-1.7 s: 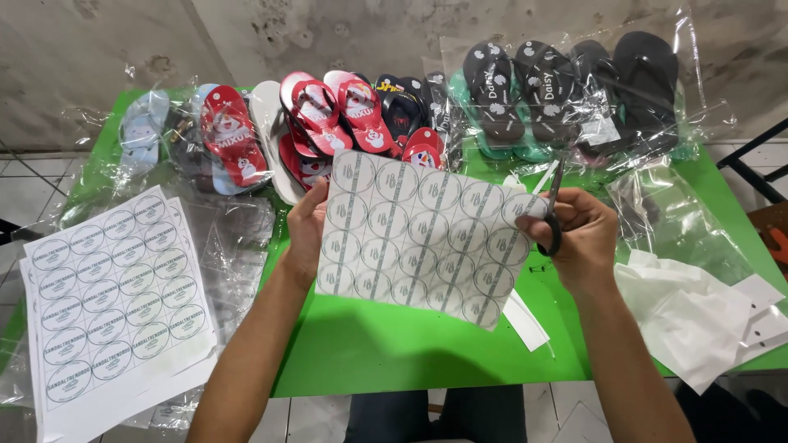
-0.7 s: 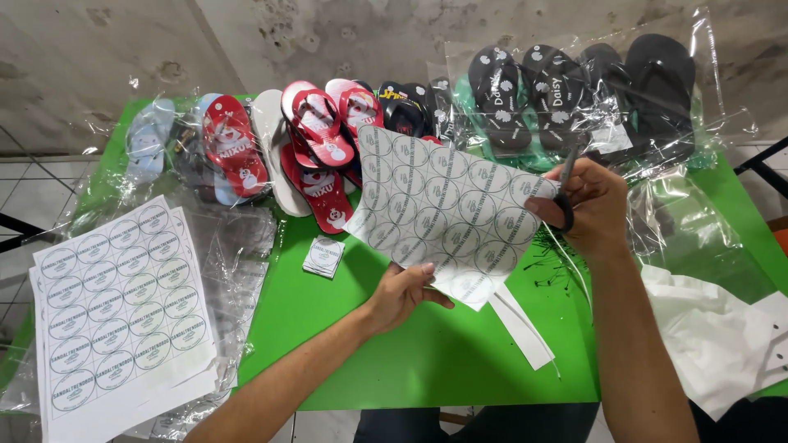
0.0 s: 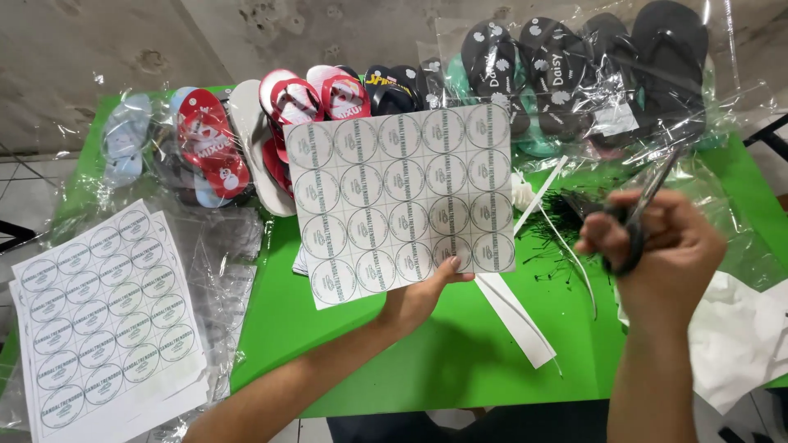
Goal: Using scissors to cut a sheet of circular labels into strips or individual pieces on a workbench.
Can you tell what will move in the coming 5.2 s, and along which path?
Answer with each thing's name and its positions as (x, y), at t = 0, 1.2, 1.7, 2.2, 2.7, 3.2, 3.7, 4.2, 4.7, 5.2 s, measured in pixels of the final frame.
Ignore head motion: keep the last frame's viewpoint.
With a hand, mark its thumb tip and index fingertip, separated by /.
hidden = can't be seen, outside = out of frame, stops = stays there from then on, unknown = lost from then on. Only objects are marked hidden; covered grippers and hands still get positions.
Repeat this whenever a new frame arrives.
sheet of round labels: (401, 203) (383, 229) (384, 230) (386, 224) (388, 225) (389, 229) (391, 233) (393, 235) (398, 236) (401, 237)
black-handled scissors: (638, 215) (483, 328) (483, 325) (482, 320) stops
left hand: (452, 268)/(463, 266) (459, 271)/(472, 282) (460, 269)/(465, 279) (460, 267)/(470, 258) (461, 270)/(469, 271) (462, 273)/(471, 290) (463, 276)/(468, 298) (465, 281)/(463, 306) (468, 285)/(467, 316) (471, 285)/(476, 314)
right hand: (595, 217)/(604, 217) (459, 342)/(469, 324) (461, 339)/(470, 323) (461, 335)/(468, 321) (462, 334)/(469, 322) stops

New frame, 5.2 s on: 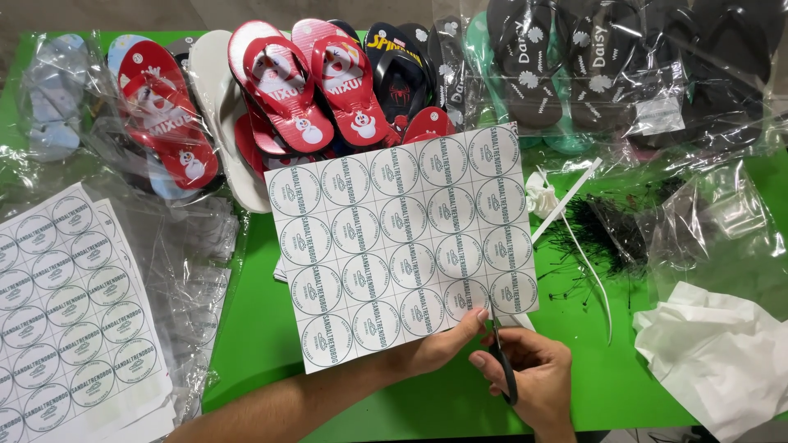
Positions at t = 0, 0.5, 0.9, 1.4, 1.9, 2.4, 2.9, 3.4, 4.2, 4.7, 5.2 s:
sheet of round labels: (404, 244) (405, 246) (407, 248) (408, 250) (409, 252) (411, 251) (411, 251) (413, 252) (421, 250) (422, 212) (438, 208)
black-handled scissors: (497, 342) (498, 340) (497, 338) (497, 337) (498, 336) (498, 337) (499, 336) (499, 335) (499, 336) (502, 397) (550, 371)
left hand: (485, 310)/(485, 338) (485, 313)/(499, 334) (486, 314)/(509, 321) (488, 317)/(500, 334) (489, 320)/(508, 301) (486, 322)/(498, 306) (488, 320)/(498, 298) (487, 322)/(501, 315) (489, 322)/(501, 292) (458, 299)/(470, 292) (459, 301)/(475, 320)
right hand: (474, 359)/(481, 342) (475, 359)/(482, 338) (475, 356)/(489, 334) (475, 356)/(493, 337) (475, 355)/(494, 335) (478, 356)/(495, 331) (479, 355)/(496, 332) (479, 354)/(496, 333) (480, 355)/(499, 335) (477, 418)/(497, 393) (537, 405)/(543, 371)

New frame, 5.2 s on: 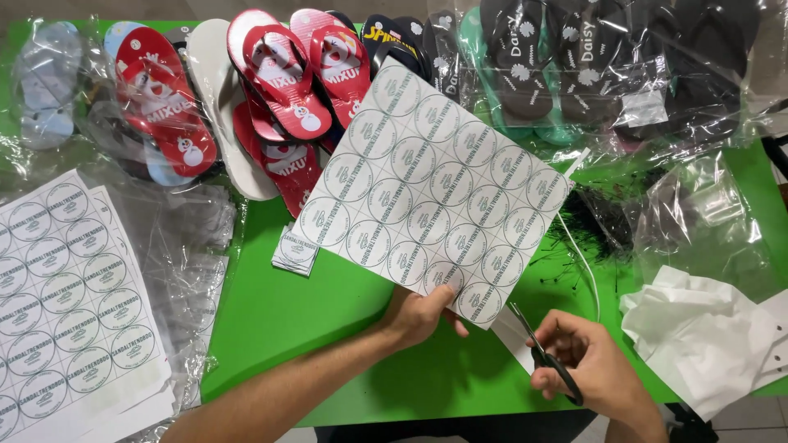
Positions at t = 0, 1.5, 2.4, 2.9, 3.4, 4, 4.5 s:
sheet of round labels: (433, 197) (454, 198) (491, 189) (481, 198) (476, 193) stops
black-handled scissors: (542, 352) (544, 343) (528, 344) (515, 341) (505, 337) (503, 333) (502, 330)
left hand: (454, 287)/(469, 306) (466, 294)/(482, 287) (445, 260)/(446, 293) (475, 284)/(475, 273) (481, 288)/(474, 278) (479, 289)/(471, 266) (478, 290)/(471, 266)
right hand: (529, 384)/(535, 353) (541, 370)/(541, 348) (520, 368)/(526, 347) (503, 359)/(500, 341) (486, 348)/(484, 339) (482, 346)/(483, 333) (482, 343)/(482, 332)

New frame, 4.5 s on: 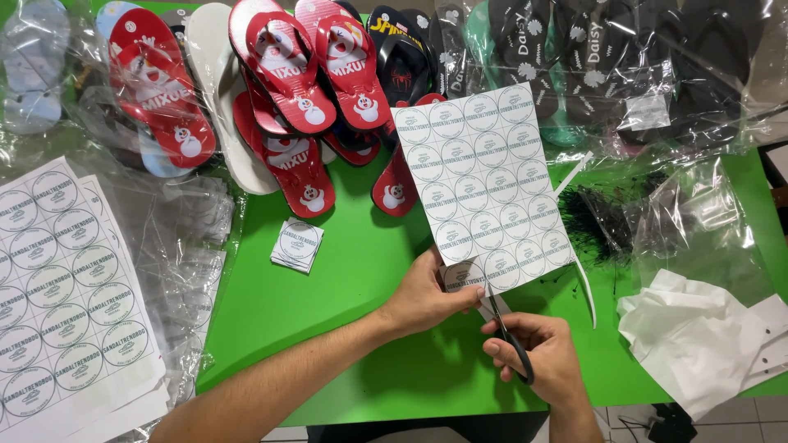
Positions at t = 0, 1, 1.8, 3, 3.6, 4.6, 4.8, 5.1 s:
left hand: (484, 291)/(476, 267) (487, 289)/(480, 276) (490, 294)/(484, 289) (492, 297)/(483, 290) (492, 299)/(484, 297) (491, 300)/(488, 297) (491, 300)/(487, 303) (492, 301)/(488, 304)

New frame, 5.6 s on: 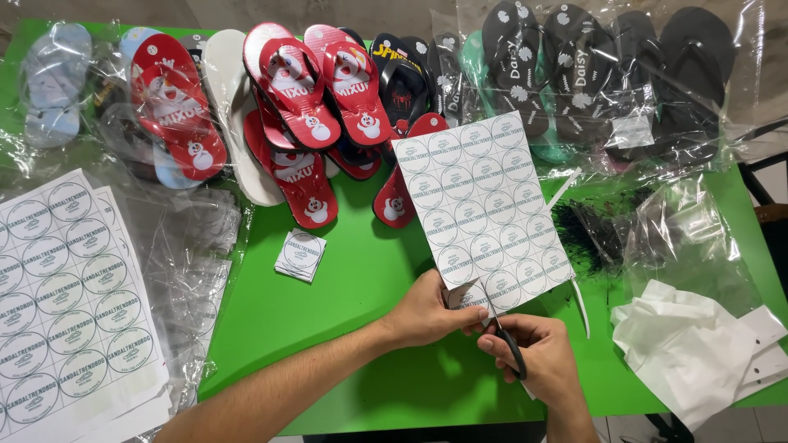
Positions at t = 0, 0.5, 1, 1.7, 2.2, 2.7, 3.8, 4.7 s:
sheet of round labels: (484, 215) (483, 215) (483, 216) (482, 214) (491, 208) (493, 206) (487, 215) (487, 232)
black-handled scissors: (500, 330) (500, 329) (501, 328) (503, 334) (554, 329) (562, 306) (511, 359) (504, 381)
left hand: (490, 311)/(486, 313) (490, 313)/(484, 316) (489, 314)/(482, 312) (483, 315)/(480, 307) (481, 304)/(485, 265) (480, 307)/(487, 286) (472, 301)/(466, 276) (469, 313)/(452, 312)
right hand: (480, 339)/(485, 336) (480, 338)/(484, 332) (479, 338)/(482, 329) (480, 346)/(487, 344) (531, 334)/(531, 326) (528, 304)/(544, 290) (489, 375)/(493, 360) (484, 401)/(489, 384)

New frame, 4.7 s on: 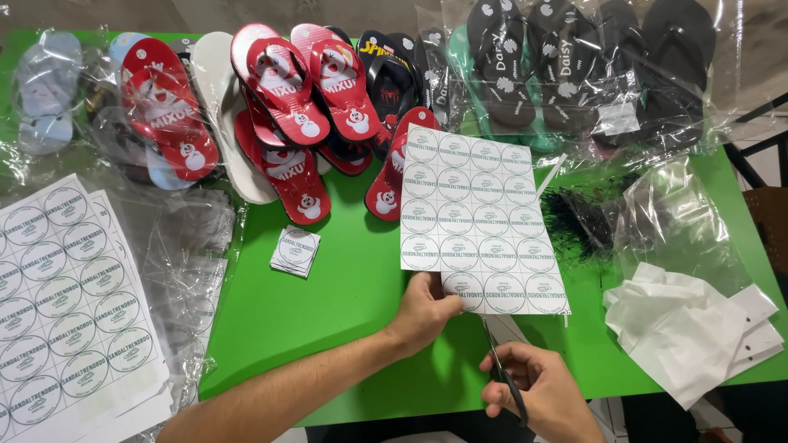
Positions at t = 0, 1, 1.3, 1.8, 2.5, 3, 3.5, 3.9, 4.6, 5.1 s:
sheet of round labels: (478, 221) (469, 218) (461, 205) (460, 214) (457, 217) (457, 220) (456, 220) (456, 220) (457, 215) (456, 221)
black-handled scissors: (499, 367) (503, 373) (501, 354) (492, 346) stops
left hand: (463, 302)/(446, 302) (481, 297)/(484, 315) (468, 280)/(475, 290) (468, 283)/(479, 268) (479, 301)/(473, 321) (480, 303)/(469, 324) (479, 305)/(476, 325) (479, 306)/(476, 322) stops
right hand: (480, 387)/(484, 371) (492, 395)/(486, 374) (494, 375)/(483, 356) (477, 367)/(473, 344) (479, 370)/(473, 353) (477, 371)/(473, 351) (478, 372)/(473, 352) (476, 371)/(475, 354) stops

